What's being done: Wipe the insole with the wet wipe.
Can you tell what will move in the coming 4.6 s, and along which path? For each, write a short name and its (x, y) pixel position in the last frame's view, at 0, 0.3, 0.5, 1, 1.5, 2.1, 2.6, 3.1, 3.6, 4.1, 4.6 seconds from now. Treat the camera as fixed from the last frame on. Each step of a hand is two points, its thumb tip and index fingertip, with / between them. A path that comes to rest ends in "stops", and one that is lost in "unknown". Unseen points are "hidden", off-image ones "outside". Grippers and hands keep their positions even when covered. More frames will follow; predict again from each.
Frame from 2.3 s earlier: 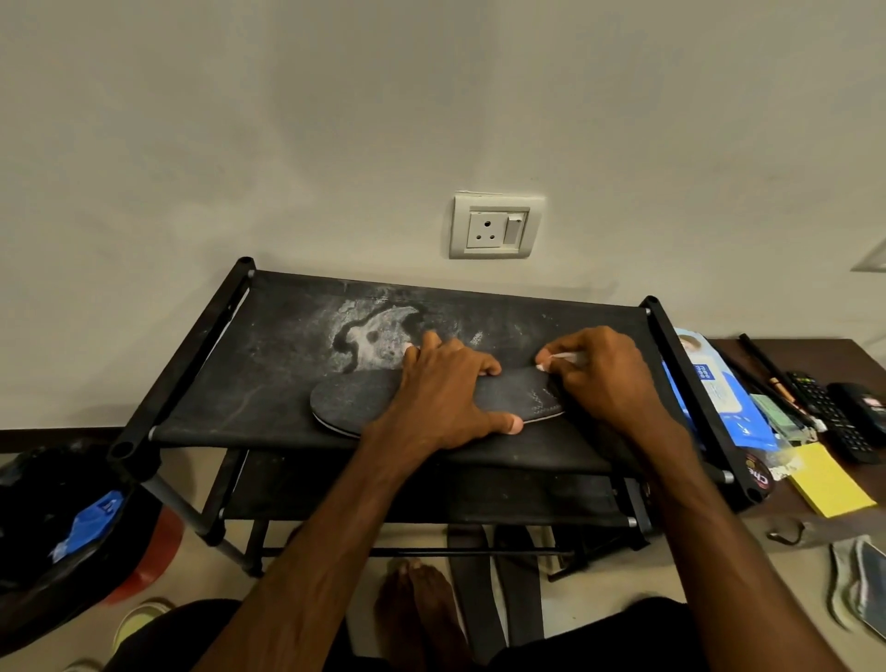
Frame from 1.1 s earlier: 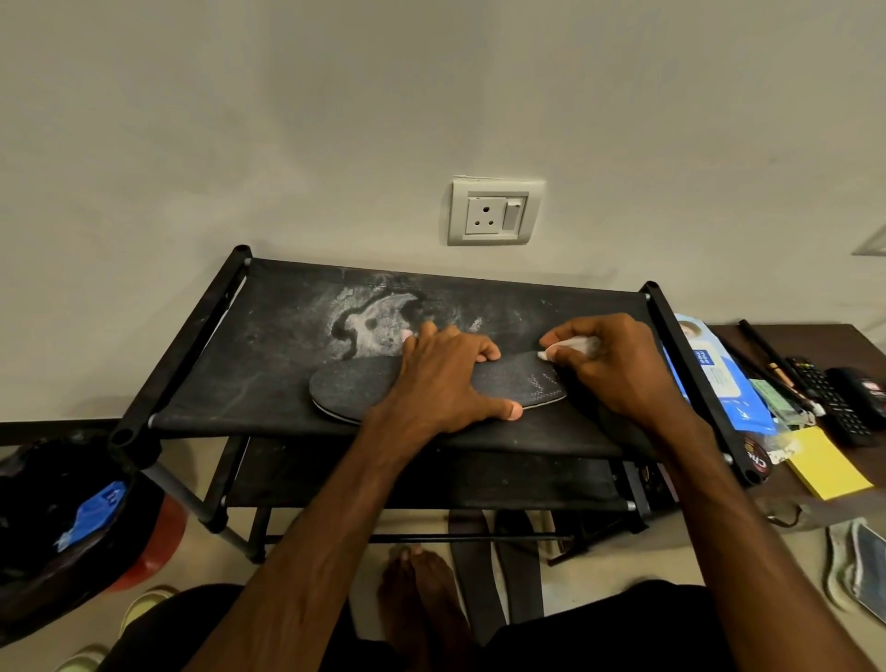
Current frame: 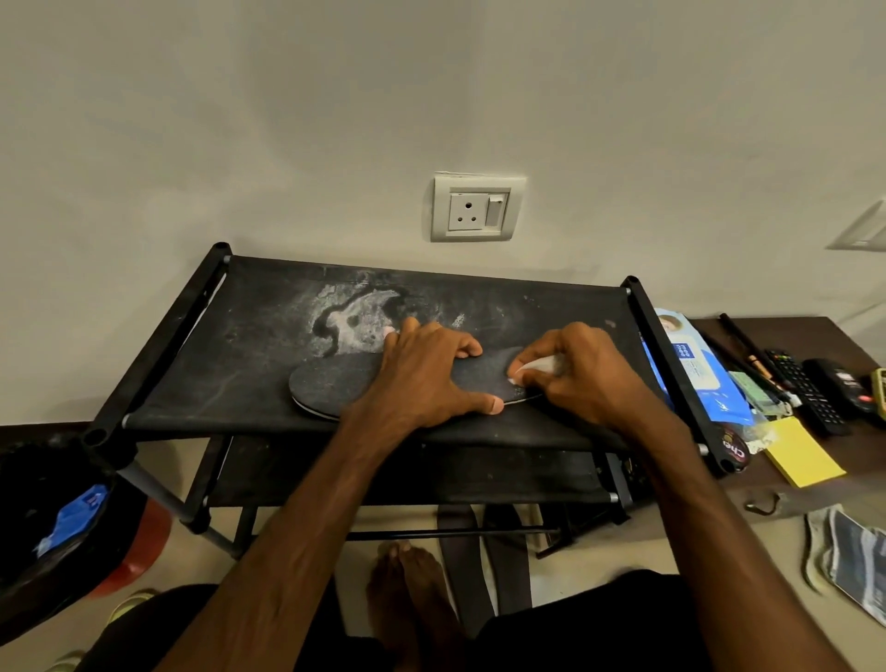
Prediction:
white wet wipe: (540, 366) (558, 358) (529, 364) (558, 363) (556, 370) (563, 362) (556, 364) (571, 369) (558, 341) (557, 340) (564, 364)
left hand: (505, 402)/(481, 346) (506, 401)/(482, 347) (506, 402)/(482, 346) (508, 403)/(482, 347) (506, 403)/(481, 346) (483, 400)/(469, 340) stops
right hand: (518, 374)/(513, 374) (539, 362)/(534, 364) (513, 372)/(505, 376) (535, 371)/(532, 373) (540, 384)/(532, 385) (549, 372)/(542, 374) (541, 376)/(532, 376) (549, 379)/(550, 382) (539, 351)/(536, 353) (543, 349)/(535, 351) (545, 378)/(542, 379)

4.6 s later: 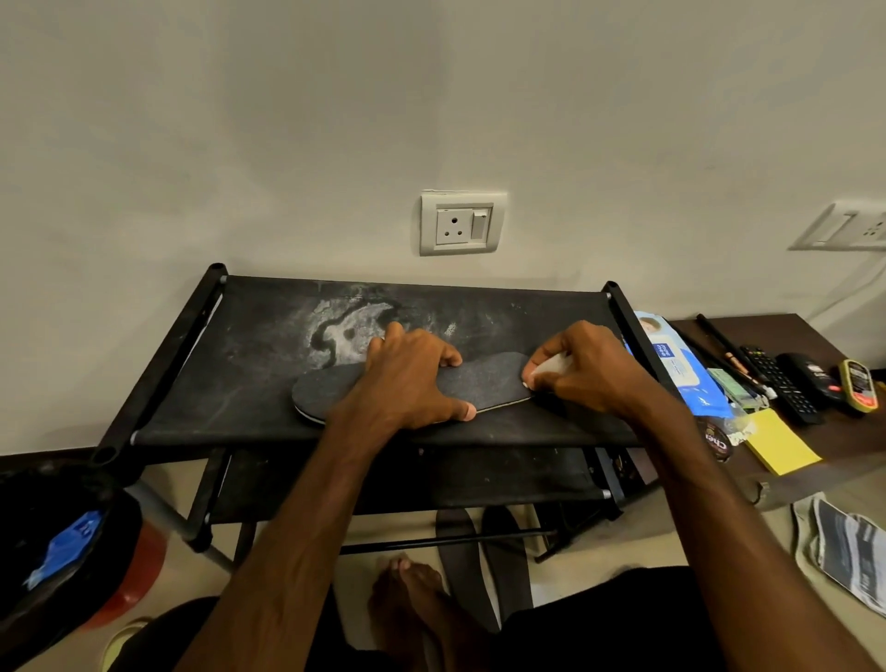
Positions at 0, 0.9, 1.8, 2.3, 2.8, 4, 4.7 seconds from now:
white wet wipe: (551, 366) (514, 340) (493, 354) (511, 346) (537, 364) (547, 344) (566, 367)
right hand: (534, 380)/(531, 381) (504, 347)/(493, 346) (484, 364)/(472, 363) (495, 354)/(487, 352) (512, 374)/(516, 374) (532, 350)/(525, 354) (544, 380)/(543, 380)

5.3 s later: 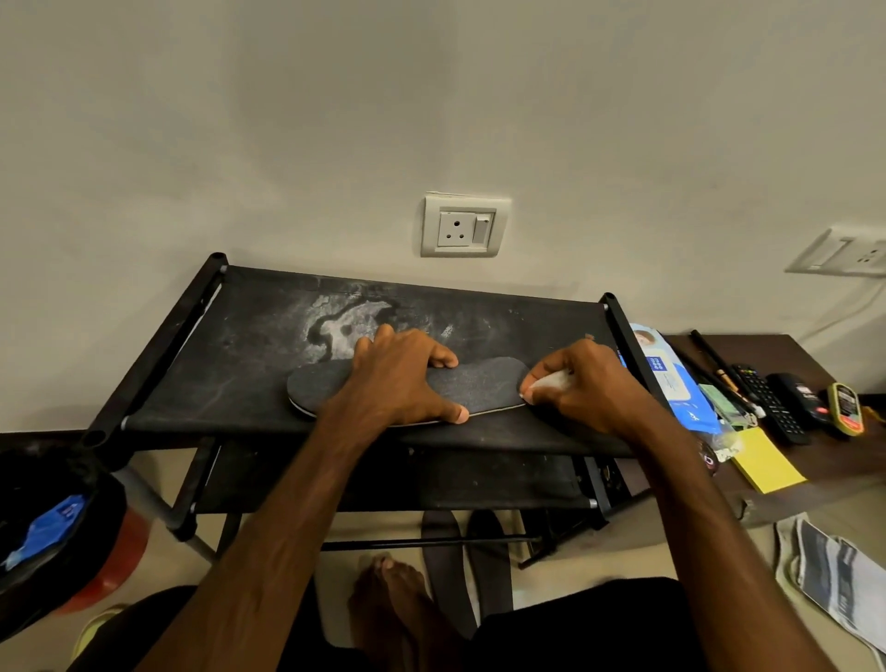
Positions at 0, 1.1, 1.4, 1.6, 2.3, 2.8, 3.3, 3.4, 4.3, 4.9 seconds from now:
dark grey insole: (410, 389) (407, 388) (408, 389) (408, 388) (422, 390) (413, 389) (408, 382) (408, 384) (418, 389) (468, 388)
white wet wipe: (551, 381) (502, 395) (519, 383) (500, 384) (485, 369) (443, 387) (422, 391) (436, 383) (507, 352) (546, 360)
left hand: (472, 410)/(457, 354) (471, 410)/(457, 354) (471, 410)/(458, 353) (469, 410)/(458, 353) (449, 412)/(432, 360) (419, 418)/(413, 356) (424, 422)/(414, 369) (425, 422)/(414, 364) (422, 419)/(410, 361) (488, 416)/(464, 327)
right hand: (531, 390)/(526, 394) (484, 412)/(483, 411) (500, 395)/(497, 395) (483, 396)/(478, 394) (477, 373)/(464, 370) (434, 398)/(420, 391) (406, 413)/(390, 399) (426, 399)/(409, 386) (500, 359)/(492, 351) (533, 361)/(526, 356)

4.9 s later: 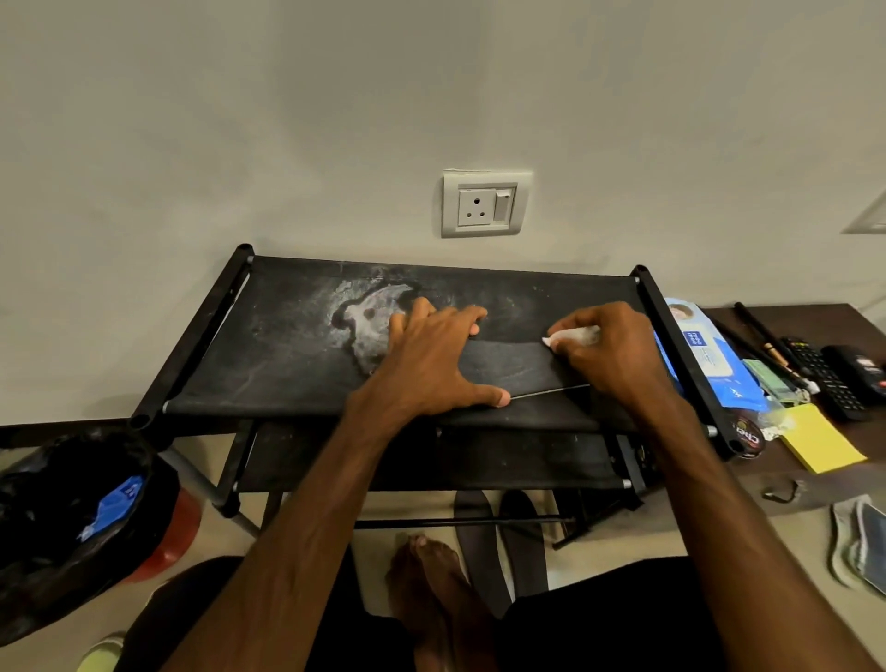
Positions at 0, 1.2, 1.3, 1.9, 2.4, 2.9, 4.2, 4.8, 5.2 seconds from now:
white wet wipe: (573, 337) (459, 357) (483, 361) (498, 373) (479, 381) (455, 369) (440, 335) (405, 357) (441, 363)
left hand: (513, 395)/(486, 306) (464, 397)/(439, 338) (464, 395)/(439, 337) (462, 396)/(437, 338) (449, 400)/(431, 338) (416, 397)/(417, 342) (415, 398)/(402, 337) (401, 388)/(403, 341) (413, 399)/(403, 336)
right hand: (559, 339)/(552, 334) (442, 368)/(434, 359) (465, 367)/(459, 362) (499, 383)/(475, 376) (473, 391)/(456, 383) (452, 379)/(433, 368) (436, 335)/(423, 330) (394, 376)/(388, 355) (399, 361)/(404, 348)

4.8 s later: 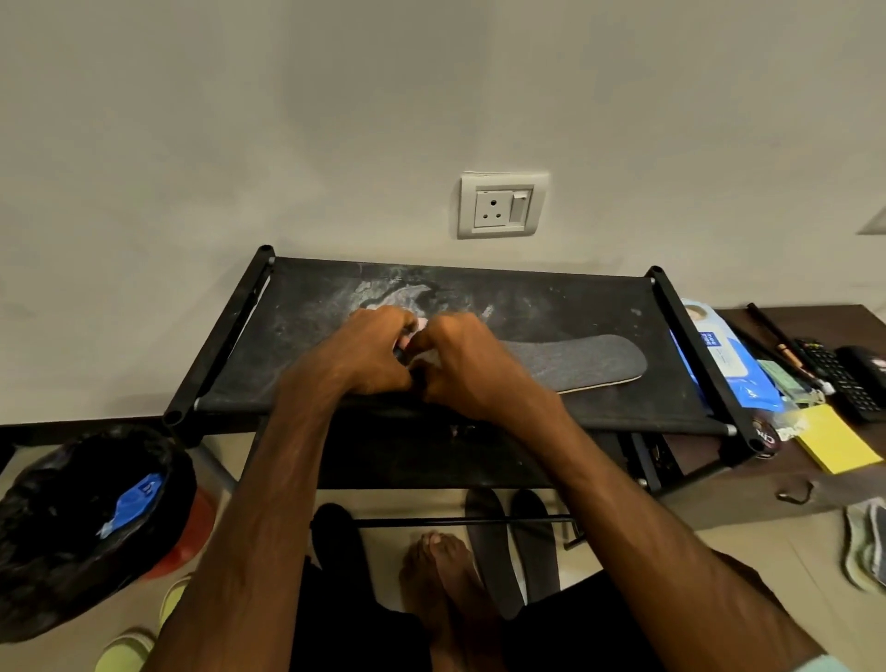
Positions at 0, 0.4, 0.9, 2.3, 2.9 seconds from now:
dark grey insole: (523, 364) (526, 367) (525, 368) (523, 334) (414, 276)
white wet wipe: (425, 356) (461, 362) (510, 371) (595, 321) (499, 317)
left hand: (422, 387)/(422, 341) (434, 398)/(422, 336) (436, 397)/(427, 336) (451, 338)/(436, 290) (417, 307)/(406, 289)
right hand: (415, 375)/(408, 354) (419, 360)/(423, 348) (497, 386)/(476, 382) (585, 323)/(577, 312) (466, 316)/(469, 313)

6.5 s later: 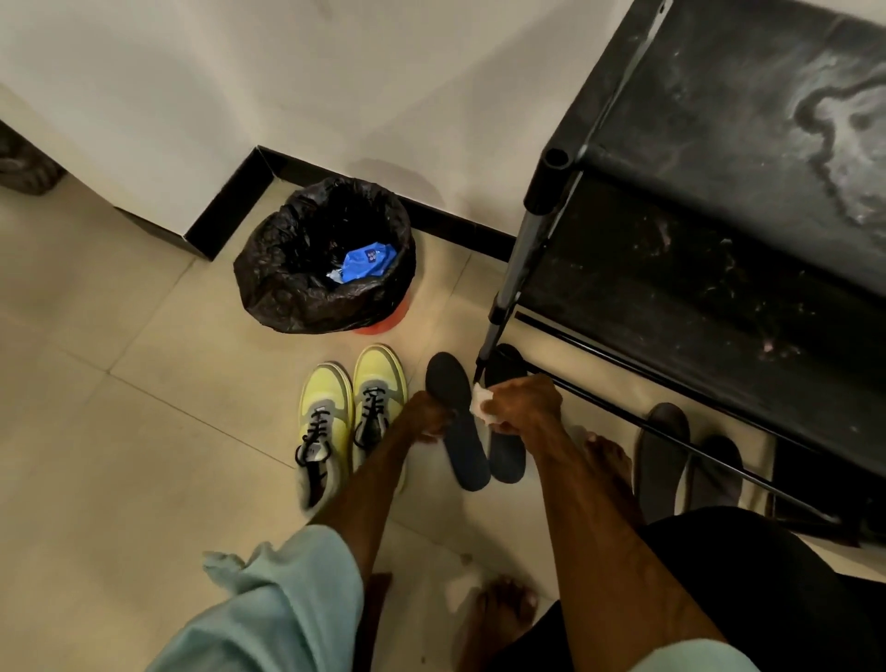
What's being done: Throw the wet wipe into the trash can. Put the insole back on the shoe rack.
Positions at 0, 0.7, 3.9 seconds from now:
dark grey insole: (458, 421) (441, 435) (459, 415)
white wet wipe: (482, 403) (369, 315) (347, 274)
left hand: (455, 415)/(450, 420) (355, 313)/(349, 311) (470, 470)/(454, 474)
right hand: (481, 385)/(493, 395) (396, 326)/(388, 318) (497, 448)/(512, 448)

